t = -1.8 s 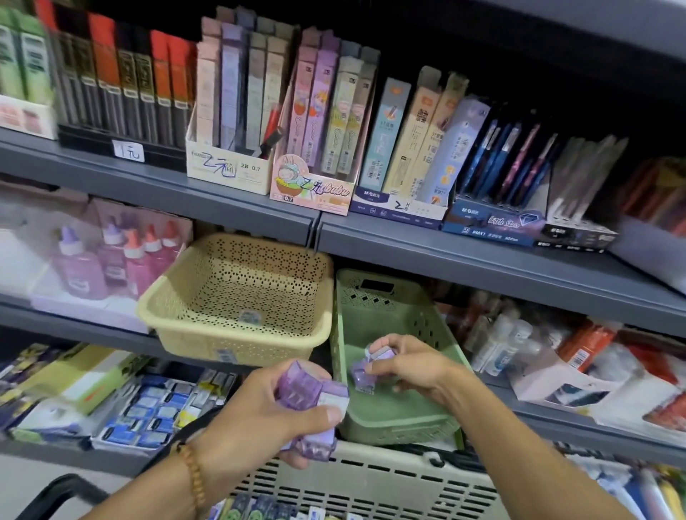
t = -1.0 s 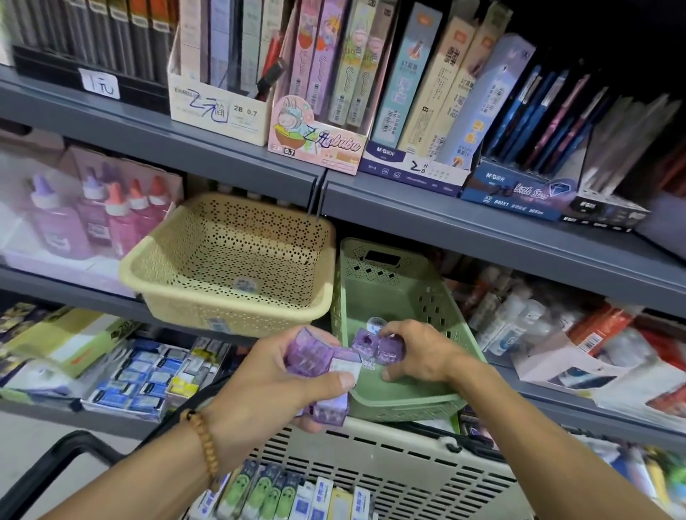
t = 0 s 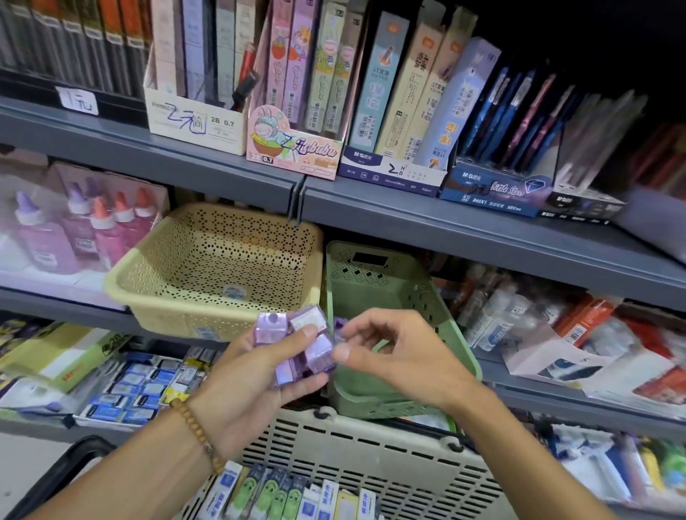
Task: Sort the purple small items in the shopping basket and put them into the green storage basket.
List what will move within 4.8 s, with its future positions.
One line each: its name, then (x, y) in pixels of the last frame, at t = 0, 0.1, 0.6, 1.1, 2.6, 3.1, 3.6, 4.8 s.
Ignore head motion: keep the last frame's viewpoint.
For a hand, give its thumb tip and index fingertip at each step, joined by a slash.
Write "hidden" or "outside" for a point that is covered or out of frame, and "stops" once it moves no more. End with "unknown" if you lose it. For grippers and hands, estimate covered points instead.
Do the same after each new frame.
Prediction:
bunch of purple pencil sharpeners: (289, 343) (295, 343) (314, 341) (312, 343) (321, 340) (319, 343) (300, 348) hidden
purple pencil sharpener: (319, 354) (327, 350) (408, 330) (379, 329) (371, 330) (371, 330) hidden hidden
purple pencil sharpener: hidden hidden hidden hidden (409, 324) (398, 334) stops
purple pencil sharpener: hidden hidden hidden hidden hidden (323, 339) (353, 344) (345, 353)
left hand: (318, 336)/(321, 324) (321, 336)/(324, 320) (341, 361)/(337, 336) (342, 365)/(337, 335) (348, 350)/(330, 331) (349, 356)/(335, 331) (340, 372)/(329, 319) (357, 381)/(332, 342)
right hand: (329, 353)/(336, 343) (322, 370)/(333, 350) (401, 349)/(403, 328) (377, 336)/(374, 304) (415, 331)/(405, 321) (385, 324)/(380, 311) (351, 366)/(354, 337) (373, 356)/(377, 337)

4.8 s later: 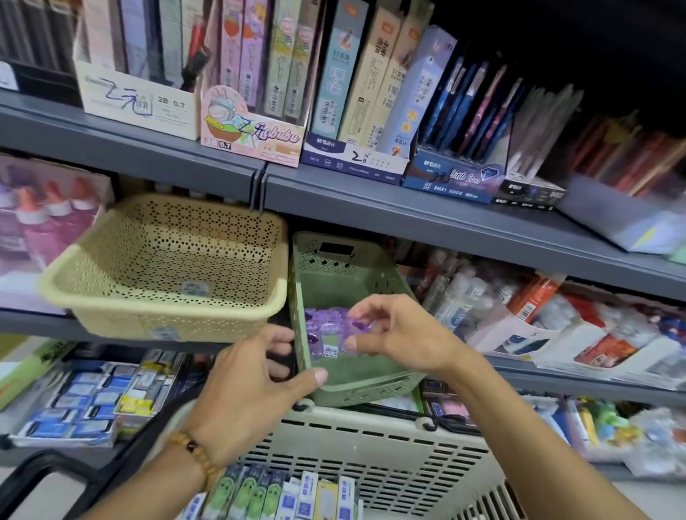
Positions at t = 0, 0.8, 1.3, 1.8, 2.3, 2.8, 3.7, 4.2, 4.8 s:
purple pencil sharpener: (355, 327) (336, 338) (337, 345) (337, 345) (337, 345) (337, 345) (337, 345) (337, 345) hidden
pair of purple pencil sharpeners: hidden hidden outside outside outside outside outside (389, 495) (370, 337)
bunch of purple pencil sharpeners: hidden hidden outside outside outside outside outside outside (244, 379)
left hand: (328, 370)/(302, 334) (318, 365)/(310, 353) outside outside outside outside outside (335, 466)/(337, 454) (296, 337)/(310, 322)
right hand: (343, 344)/(347, 325) (340, 324)/(342, 315) (373, 517)/outside outside outside outside outside (353, 481)/(362, 465) (366, 352)/(362, 326)

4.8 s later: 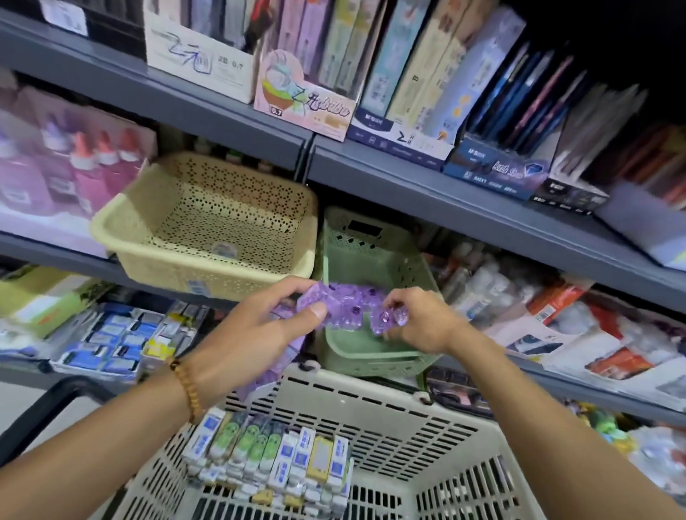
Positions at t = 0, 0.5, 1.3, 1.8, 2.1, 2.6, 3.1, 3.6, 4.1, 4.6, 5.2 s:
pair of purple pencil sharpeners: (388, 317) (383, 310) (403, 313) (390, 314) hidden hidden hidden hidden hidden hidden hidden
bunch of purple pencil sharpeners: (287, 335) (293, 329) (285, 324) (279, 325) (281, 336) (276, 341) (280, 324) (264, 298) (288, 310) (294, 316) (290, 325)
purple pencil sharpener: hidden hidden (318, 298) (316, 296) (317, 295) (359, 317) (339, 327) stops
purple pencil sharpener: hidden hidden hidden hidden (264, 379) (266, 369) (275, 351) (282, 323) (387, 284) (369, 330) (357, 332)
left hand: (327, 305)/(340, 294) (331, 310)/(341, 304) (326, 300)/(333, 287) (322, 295)/(333, 286) (318, 295)/(326, 290) (311, 302)/(325, 296) (297, 284)/(309, 280) (278, 262)/(287, 259) (316, 279)/(325, 288) (320, 311)/(321, 286) (316, 299)/(325, 295)
right hand: (382, 331)/(380, 306) (366, 312)/(390, 300) (390, 332)/(403, 305) (399, 320)/(397, 304) (348, 295)/(344, 276) (362, 333)/(361, 311) (339, 334)/(339, 318) (275, 354)/(290, 323) (375, 295)/(383, 283) (358, 349)/(368, 322) (347, 308)/(347, 294)

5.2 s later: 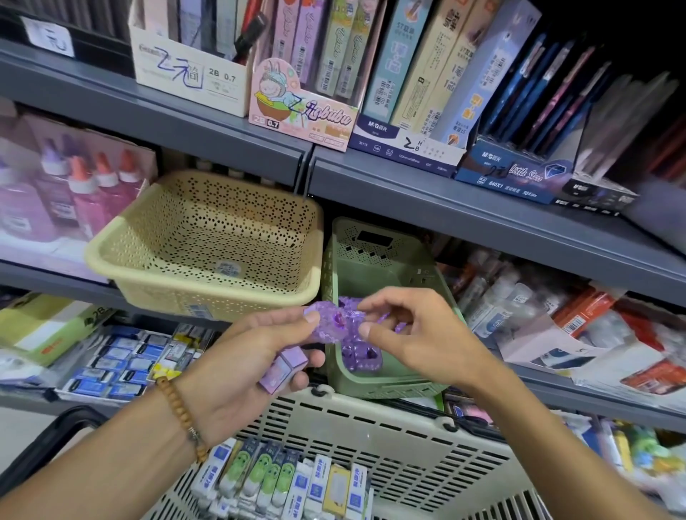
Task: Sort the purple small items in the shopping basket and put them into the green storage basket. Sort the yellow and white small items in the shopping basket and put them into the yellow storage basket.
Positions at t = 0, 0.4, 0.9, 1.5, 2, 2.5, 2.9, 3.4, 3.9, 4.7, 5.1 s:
green storage basket: (386, 306) (386, 306) (386, 306) (386, 306) (386, 308) (383, 303) (391, 308) (382, 290) stops
bunch of purple pencil sharpeners: (292, 359) (290, 378) hidden hidden hidden hidden hidden hidden hidden hidden hidden
purple pencil sharpener: (327, 322) (343, 332) (399, 348) (395, 351) (392, 353) (392, 353) (392, 353) hidden hidden hidden hidden
purple pencil sharpener: hidden hidden (315, 354) (344, 353) (438, 340) (415, 348) (412, 351) hidden hidden hidden hidden
bunch of white erasers: hidden hidden hidden hidden hidden hidden hidden hidden (292, 493) (287, 454) (263, 451)
bunch of yellow and white erasers: hidden hidden hidden hidden hidden hidden hidden hidden (351, 505) (353, 484) (324, 481)
left hand: (322, 323)/(333, 317) (327, 313)/(341, 344) (330, 357)/(336, 325) (357, 365)/(341, 333) (374, 381)/(355, 333) (367, 367)/(354, 325) (369, 369)/(352, 321) (340, 324)/(328, 303) (303, 508)/(303, 442) (266, 506)/(321, 444) (264, 501)/(291, 446)
right hand: (357, 330)/(357, 314) (347, 358)/(341, 321) (394, 366)/(397, 343) (355, 371)/(329, 329) (433, 359)/(440, 335) (420, 359)/(415, 343) (449, 342)/(447, 339) (418, 329)/(430, 316) (426, 448)/(423, 452) (329, 468)/(354, 495) (301, 475)/(309, 478)

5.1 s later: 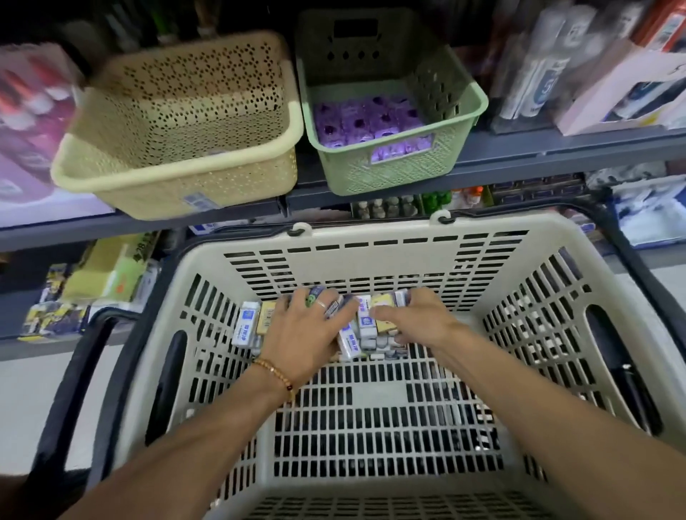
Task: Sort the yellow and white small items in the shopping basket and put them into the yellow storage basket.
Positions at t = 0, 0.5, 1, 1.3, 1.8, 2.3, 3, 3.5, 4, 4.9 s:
yellow storage basket: (182, 127) (182, 127) (182, 127) (182, 127) (156, 142) (187, 143) stops
bunch of white erasers: (327, 306) (307, 299) (113, 249) (11, 218) outside outside (4, 117) outside outside outside
bunch of yellow and white erasers: (386, 309) (399, 300) (113, 122) (68, 123) (67, 140) (157, 137) (172, 171) (184, 201) stops
white eraser: hidden hidden hidden hidden hidden hidden (43, 88) (76, 106) (10, 86) outside
green-wrapped eraser: hidden hidden hidden hidden hidden (112, 146) (76, 184) stops
left hand: (343, 340)/(350, 295) (325, 320)/(325, 288) (162, 272)/(136, 231) (71, 240)/(35, 199) (36, 233)/(8, 188) (52, 146)/(18, 101) (67, 139)/(36, 98) (65, 134)/(26, 89) (42, 138)/(4, 97) (43, 135)/(22, 99)
right hand: (366, 313)/(375, 314) (402, 286)/(389, 288) (144, 121)/(155, 125) (109, 137)/(128, 139) (133, 148)/(134, 153) (184, 146)/(178, 142) (220, 144)/(214, 141) (242, 188)/(235, 158) (169, 149)/(170, 126) (173, 208)/(174, 203)

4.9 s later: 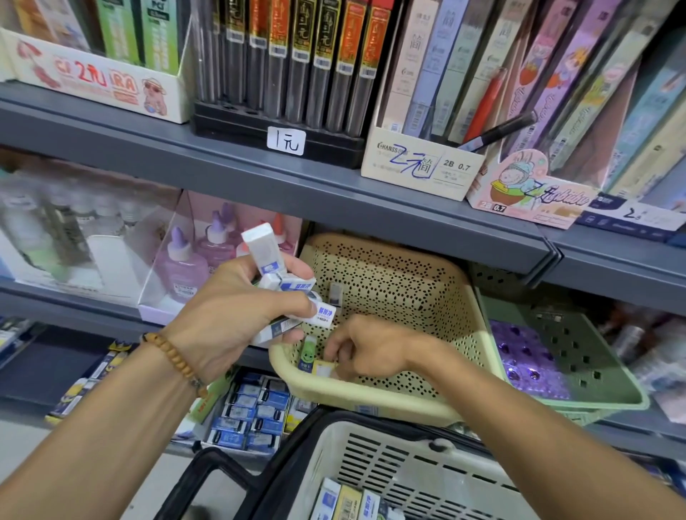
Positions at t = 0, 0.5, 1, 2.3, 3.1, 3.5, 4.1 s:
bunch of white erasers: (285, 287) (288, 287) (282, 283) (268, 282) (269, 285) (274, 289) (296, 292)
bunch of yellow and white erasers: (319, 362) (319, 362) (319, 362) (319, 362) (319, 362) (335, 369) (326, 367)
green-wrapped eraser: (308, 352) (324, 335) (316, 328) stops
green-wrapped eraser: (376, 345) (376, 345) (376, 345) (326, 331) stops
white eraser: hidden hidden hidden (304, 307) (307, 310) (309, 314) (333, 316)
left hand: (315, 312)/(314, 280) (322, 311)/(320, 280) (315, 307)/(313, 276) (297, 303)/(297, 275) (301, 308)/(299, 278) (304, 312)/(302, 280) (330, 314)/(326, 282)
right hand: (330, 369)/(324, 358) (312, 313)/(322, 323) (319, 315)/(348, 326) (335, 316)/(338, 316) (341, 350)/(340, 350) (336, 380)/(332, 358) (345, 296)/(332, 309)

